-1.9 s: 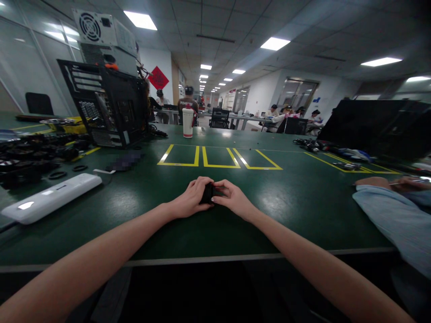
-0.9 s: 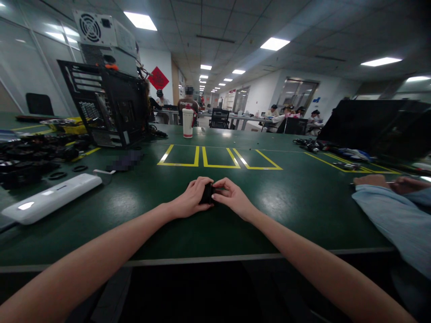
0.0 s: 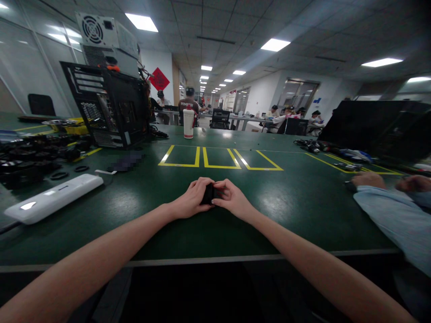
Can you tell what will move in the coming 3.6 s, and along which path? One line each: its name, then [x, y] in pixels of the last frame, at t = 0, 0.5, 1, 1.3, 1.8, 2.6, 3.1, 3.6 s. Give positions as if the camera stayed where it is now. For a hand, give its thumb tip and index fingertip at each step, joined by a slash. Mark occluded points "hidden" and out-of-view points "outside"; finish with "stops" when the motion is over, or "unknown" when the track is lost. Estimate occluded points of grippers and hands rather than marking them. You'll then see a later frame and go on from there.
right hand: [214, 204]/[216, 190] [213, 200]/[213, 188] [213, 200]/[214, 189] [213, 203]/[214, 189] [216, 203]/[212, 188] [217, 200]/[215, 192] [215, 192]/[212, 187] [215, 194]/[215, 188]

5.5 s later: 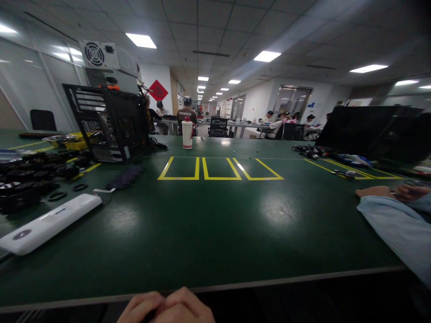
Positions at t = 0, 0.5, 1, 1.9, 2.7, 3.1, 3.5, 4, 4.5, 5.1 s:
small black device: hidden hidden [91, 247] [209, 191] [207, 204] stops

